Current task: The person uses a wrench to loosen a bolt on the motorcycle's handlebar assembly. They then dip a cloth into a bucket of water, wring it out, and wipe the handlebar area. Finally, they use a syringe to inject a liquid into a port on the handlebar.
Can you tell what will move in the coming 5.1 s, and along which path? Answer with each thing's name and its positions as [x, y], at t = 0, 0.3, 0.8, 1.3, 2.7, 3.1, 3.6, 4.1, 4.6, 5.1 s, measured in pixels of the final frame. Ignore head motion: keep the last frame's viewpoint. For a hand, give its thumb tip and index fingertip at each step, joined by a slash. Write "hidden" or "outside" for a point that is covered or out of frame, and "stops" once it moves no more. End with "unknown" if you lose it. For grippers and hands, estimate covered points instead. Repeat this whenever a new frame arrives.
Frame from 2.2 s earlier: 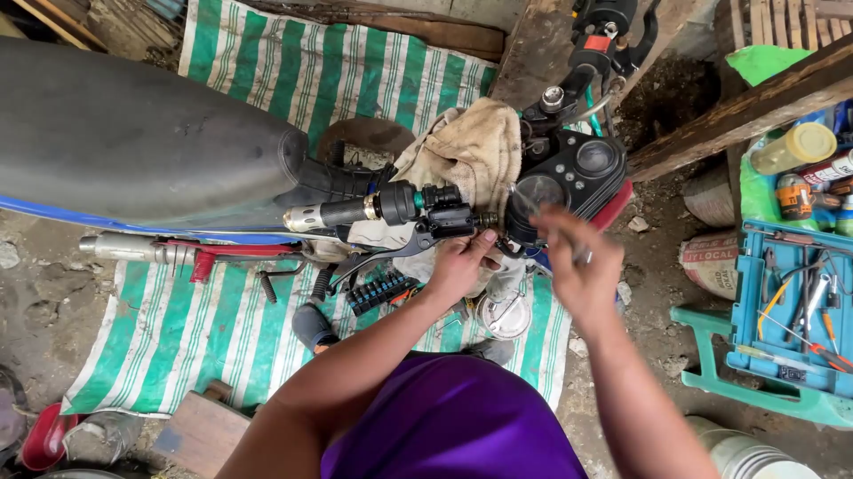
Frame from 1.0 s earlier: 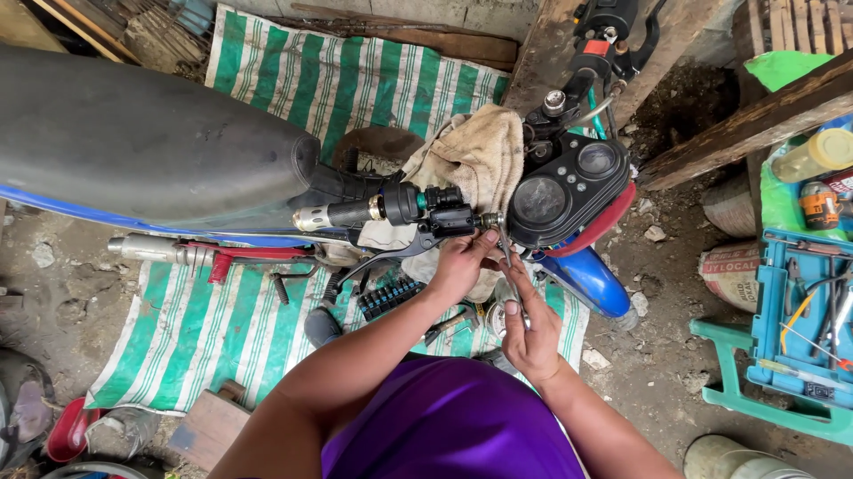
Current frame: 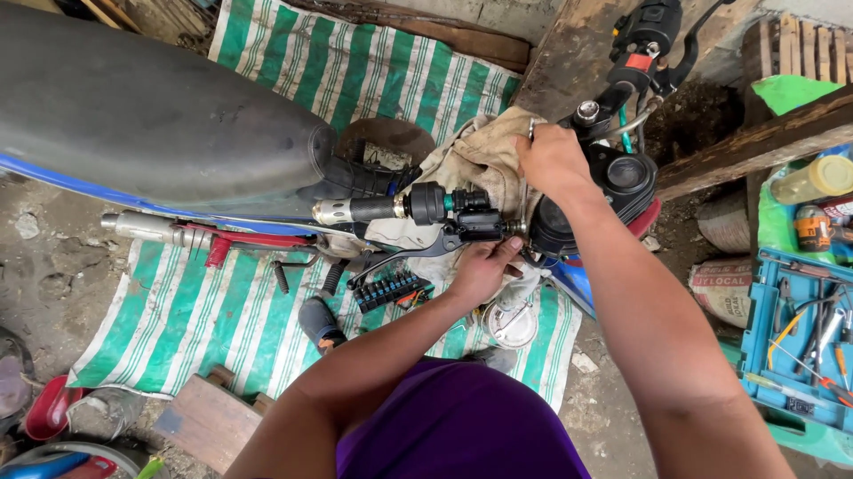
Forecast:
silver combination wrench: [528, 170] [562, 156] [570, 274] [532, 278] [530, 266] [531, 270] [555, 219] [534, 176] [597, 254] [533, 288]
left hand: [516, 244]/[521, 246] [522, 241]/[529, 260] [518, 246]/[517, 254] [511, 245]/[512, 261] [508, 250]/[514, 255] [510, 248]/[519, 250] [511, 255]/[521, 252] [505, 255]/[518, 253] [506, 254]/[517, 253] [505, 256]/[513, 258]
right hand: [521, 140]/[526, 161] [559, 121]/[567, 133] [584, 304]/[577, 282] [522, 318]/[531, 295] [530, 296]/[535, 263] [538, 298]/[536, 263] [536, 219]/[537, 214] [531, 157]/[542, 164] [616, 262]/[615, 251] [533, 332]/[537, 305]

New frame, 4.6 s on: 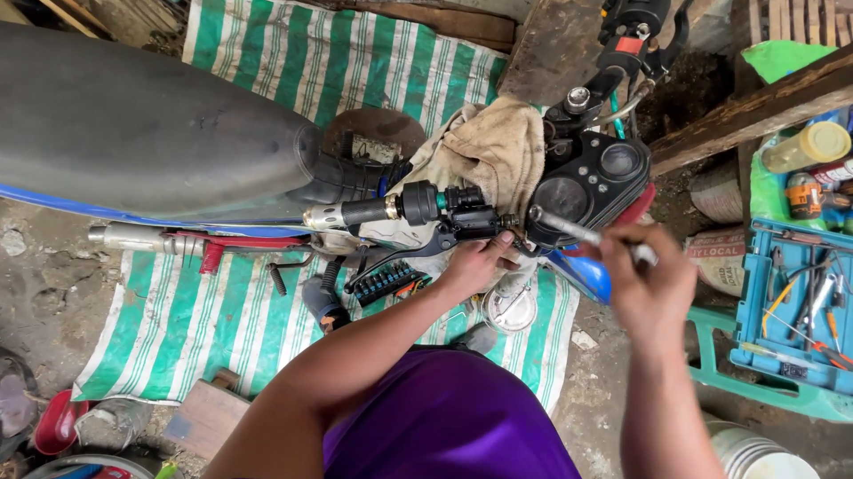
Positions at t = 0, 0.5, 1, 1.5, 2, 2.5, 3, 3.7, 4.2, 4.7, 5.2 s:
silver combination wrench: [589, 236] [527, 272] [528, 253] [518, 253] [516, 253] [522, 254] [542, 154] [607, 277] [550, 249] [518, 250] [519, 250]
left hand: [499, 239]/[510, 237] [498, 242]/[506, 242] [502, 240]/[508, 242] [503, 234]/[509, 239] [498, 231]/[504, 243] [500, 236]/[512, 240] [510, 248]/[527, 243] [510, 234]/[515, 256] [497, 241]/[505, 242] [503, 230]/[508, 235] [503, 238]/[505, 249]
right hand: [608, 243]/[607, 232] [529, 316]/[532, 289] [530, 293]/[534, 261] [513, 285]/[522, 254] [514, 289]/[522, 252] [527, 286]/[519, 248] [522, 161]/[548, 183] [728, 314]/[609, 277] [546, 282]/[559, 246] [514, 278]/[524, 247] [521, 281]/[523, 246]

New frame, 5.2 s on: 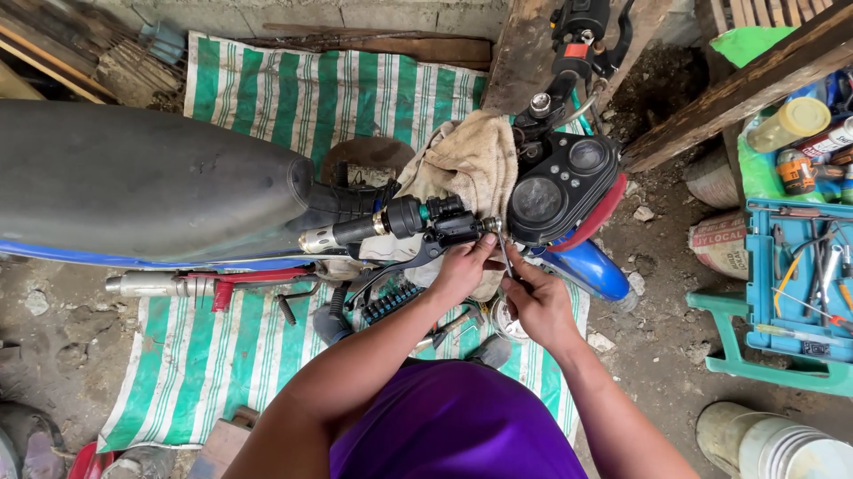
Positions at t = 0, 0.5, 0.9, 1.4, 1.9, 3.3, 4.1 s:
silver combination wrench: [505, 254] [512, 193] [494, 162] [567, 227] [584, 261] [505, 259] [499, 174]
right hand: [511, 283]/[509, 249] [502, 195]/[500, 189] [486, 157]/[499, 157] [596, 213]/[575, 220] [561, 308]/[562, 261] [505, 292]/[507, 256] [490, 149]/[499, 147]

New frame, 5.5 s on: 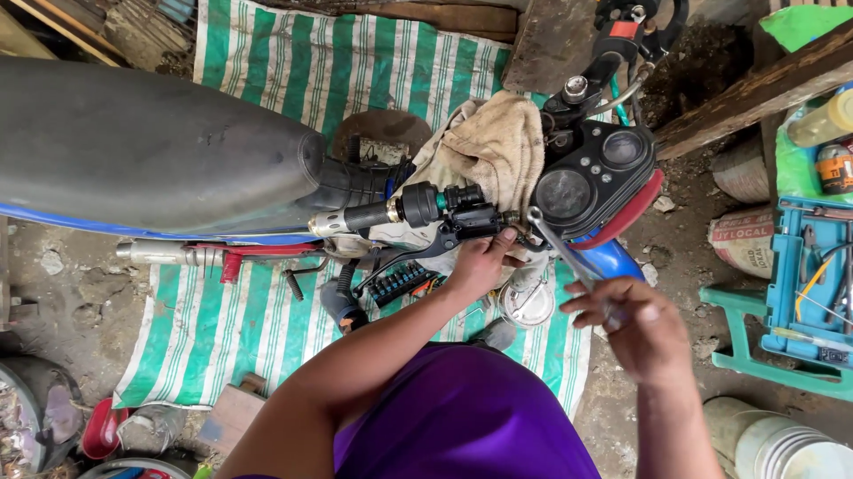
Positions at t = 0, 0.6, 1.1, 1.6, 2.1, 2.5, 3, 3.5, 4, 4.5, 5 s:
silver combination wrench: [570, 261] [551, 243] [527, 245] [525, 246] [533, 240] [520, 152] [529, 145] [613, 214] [534, 272] [534, 272] [536, 253]
left hand: [508, 238]/[518, 234] [511, 235]/[517, 237] [512, 226]/[516, 233] [508, 229]/[515, 231] [511, 236]/[518, 232] [511, 231]/[522, 233] [513, 229]/[526, 248] [517, 232]/[526, 258] [502, 240]/[511, 241] [509, 230]/[515, 240] [511, 231]/[517, 237]
right hand: [650, 308]/[593, 296] [548, 273]/[557, 237] [530, 272]/[529, 242] [533, 275]/[530, 246] [531, 249]/[528, 235] [515, 134]/[526, 133] [524, 134]/[540, 129] [637, 218]/[646, 229] [529, 298]/[540, 297] [533, 296]/[535, 277] [540, 259]/[534, 258]

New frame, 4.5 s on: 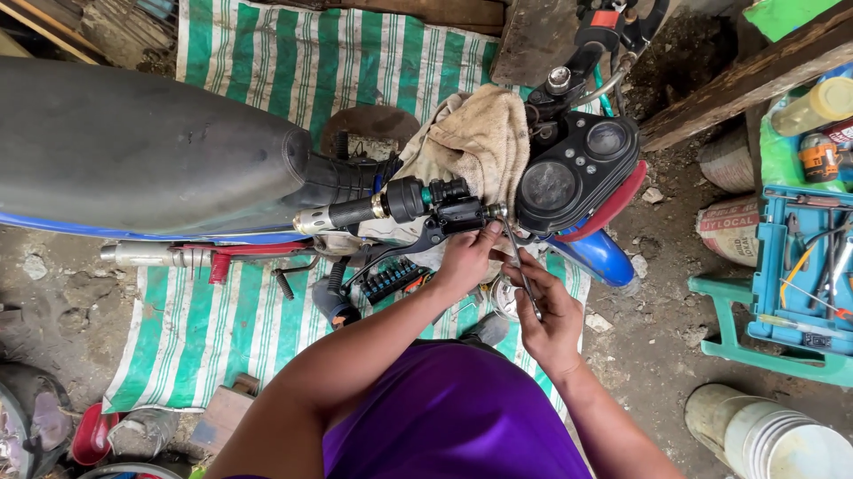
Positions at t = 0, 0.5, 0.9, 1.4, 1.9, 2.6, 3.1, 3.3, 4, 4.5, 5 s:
silver combination wrench: [521, 266] [521, 247] [520, 196] [532, 186] [521, 145] [518, 140] [513, 147] [513, 146] [509, 147] [509, 131] [595, 292]
left hand: [497, 225]/[503, 235] [498, 226]/[505, 232] [503, 225]/[511, 225] [502, 233]/[512, 224] [496, 247]/[511, 231] [492, 246]/[506, 229] [498, 239]/[506, 226] [496, 232]/[506, 227] [498, 233]/[507, 226] [504, 229]/[508, 226] [505, 229]/[509, 232]
right hand: [520, 290]/[522, 272] [525, 253]/[519, 253] [513, 180]/[510, 176] [515, 151]/[487, 170] [496, 129]/[481, 153] [492, 126]/[478, 148] [493, 120]/[479, 142] [492, 120]/[478, 142] [486, 117]/[475, 142] [479, 114]/[473, 137] [560, 284]/[547, 293]

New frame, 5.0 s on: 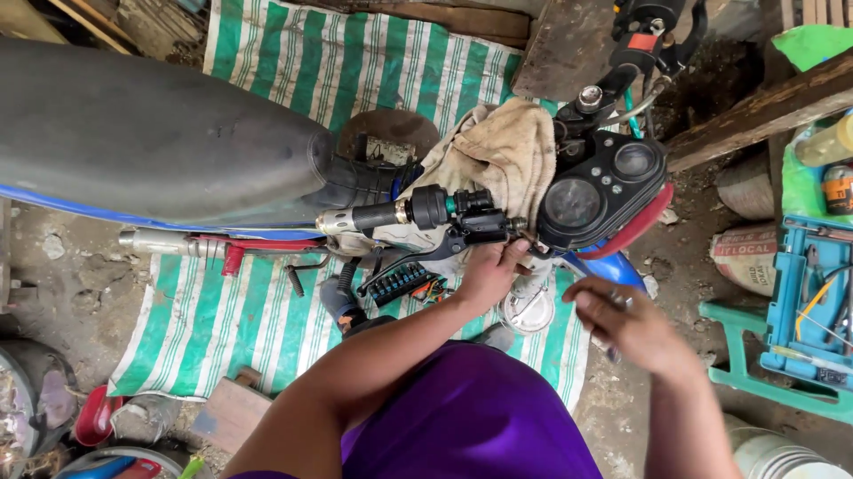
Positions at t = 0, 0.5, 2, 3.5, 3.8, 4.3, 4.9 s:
silver combination wrench: [617, 309] [566, 335] hidden hidden hidden hidden hidden
dirty beige cloth: [496, 156] [496, 156] [490, 195] [502, 205] [500, 202] [501, 199] [502, 191]
left hand: [527, 240]/[530, 243] [526, 238]/[534, 241] [479, 298]/[486, 297] [519, 321]/[520, 314] [520, 363]/[507, 339] [530, 298]/[511, 308] [542, 307]/[516, 297]
right hand: [581, 298]/[566, 307] [554, 335]/[545, 337] [515, 303]/[516, 305] [551, 261]/[535, 270] [533, 259]/[519, 263] [556, 279]/[545, 261] [517, 303]/[515, 264]

